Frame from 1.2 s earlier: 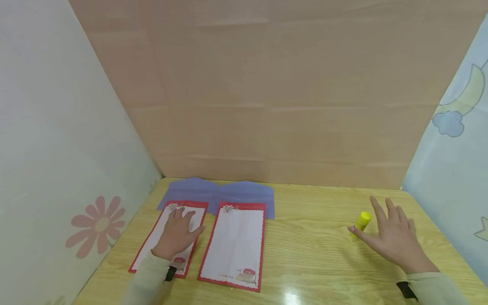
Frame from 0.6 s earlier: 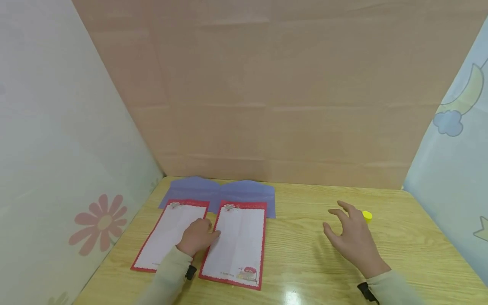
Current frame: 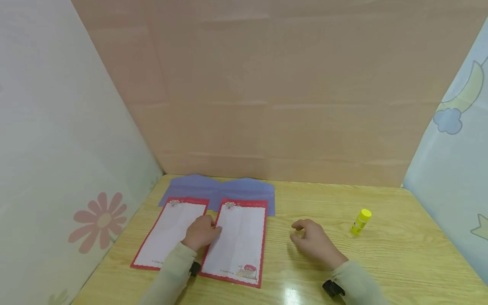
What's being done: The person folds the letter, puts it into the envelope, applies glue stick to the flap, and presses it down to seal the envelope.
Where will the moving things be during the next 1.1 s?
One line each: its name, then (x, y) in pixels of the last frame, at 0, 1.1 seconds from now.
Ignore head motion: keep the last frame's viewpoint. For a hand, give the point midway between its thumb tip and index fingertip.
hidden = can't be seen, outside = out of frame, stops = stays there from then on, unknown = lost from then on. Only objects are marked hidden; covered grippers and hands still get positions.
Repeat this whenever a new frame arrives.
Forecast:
red-bordered white letter paper: (239, 240) (257, 247)
left hand: (218, 233) (237, 234)

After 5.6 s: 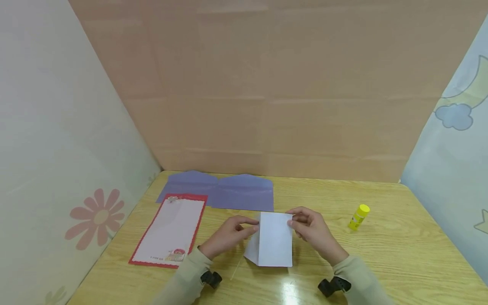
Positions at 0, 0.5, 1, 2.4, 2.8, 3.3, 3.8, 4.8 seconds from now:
red-bordered white letter paper: (273, 240) (270, 239) (271, 251) (278, 248) (271, 236) (270, 231) (272, 233) (279, 243)
left hand: (262, 230) (260, 234) (267, 238) (263, 243) (255, 228) (252, 222) (256, 221) (247, 211)
right hand: (292, 220) (287, 222) (279, 224) (289, 224) (289, 227) (292, 226) (293, 231) (296, 231)

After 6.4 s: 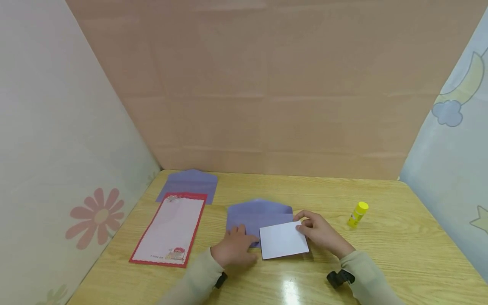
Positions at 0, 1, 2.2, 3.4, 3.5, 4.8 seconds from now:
red-bordered white letter paper: (284, 240) (280, 242) (275, 205) (274, 216) (274, 217) (284, 209)
purple envelope: (258, 222) (260, 221) (271, 235) (273, 237) (273, 237) (270, 218)
left hand: (261, 252) (251, 236) (255, 241) (256, 241) (256, 241) (253, 224)
right hand: (299, 227) (298, 231) (300, 213) (294, 218) (294, 220) (297, 223)

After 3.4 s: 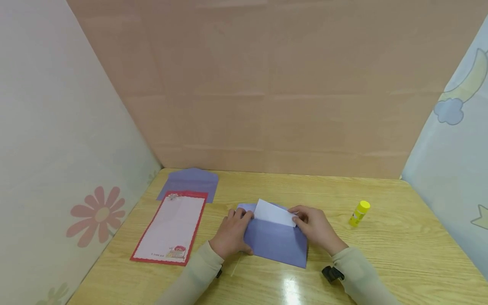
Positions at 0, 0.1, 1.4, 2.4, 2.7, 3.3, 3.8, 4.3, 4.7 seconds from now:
red-bordered white letter paper: (274, 215) (275, 216) (285, 207) (287, 216) (287, 217) hidden hidden hidden hidden
purple envelope: (273, 236) (273, 236) (271, 217) (275, 221) (276, 221) (277, 219) (281, 222) stops
left hand: (257, 240) (257, 240) (253, 222) (256, 225) (257, 225) (258, 224) (261, 227) (259, 222) (252, 224)
right hand: (295, 217) (295, 219) (298, 222) (295, 226) (293, 227) (292, 225) (290, 224) (291, 217) (292, 218)

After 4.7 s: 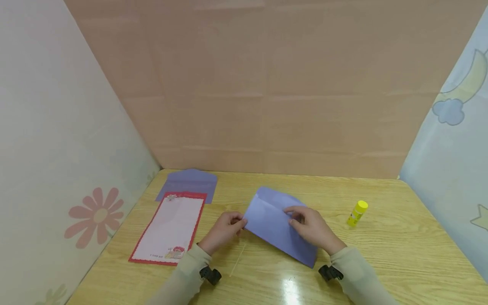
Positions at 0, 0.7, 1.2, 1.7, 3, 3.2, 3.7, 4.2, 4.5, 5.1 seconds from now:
purple envelope: (281, 224) (270, 216) (272, 217) (273, 216) (279, 218) stops
yellow glue stick: (357, 213) (357, 213) (357, 213) hidden (353, 214) (346, 212) (317, 214) (286, 225) (273, 232) (271, 230)
yellow glue stick cap: (361, 206) (361, 206) (361, 206) hidden (357, 205) (349, 202) (313, 200) (280, 211) (265, 219) (263, 216)
left hand: (250, 225) (243, 236) (250, 236) (249, 235) (254, 235) (254, 234) (261, 231) (272, 224) stops
right hand: (291, 218) (302, 233) (312, 219) (349, 198) (360, 216) (351, 214) (318, 212) (284, 225) (272, 236) (272, 236)

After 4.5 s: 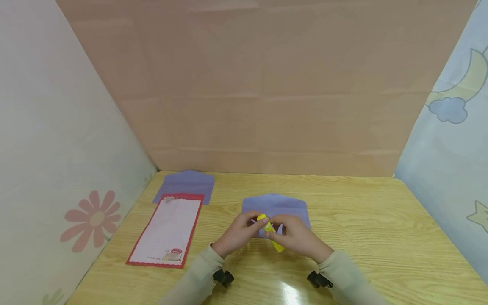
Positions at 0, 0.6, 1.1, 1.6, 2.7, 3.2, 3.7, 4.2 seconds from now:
yellow glue stick: (271, 233) (268, 230) (268, 231) (271, 231) (272, 221) (267, 224) (266, 225) (273, 212)
yellow glue stick cap: (262, 219) (260, 217) (261, 217) (248, 210) hidden (230, 221) stops
left hand: (272, 224) (270, 221) (271, 221) (258, 216) (268, 221) (269, 221) (268, 221) (267, 233)
right hand: (269, 237) (269, 236) (271, 238) (273, 239) (276, 223) (271, 234) (270, 233) (277, 216)

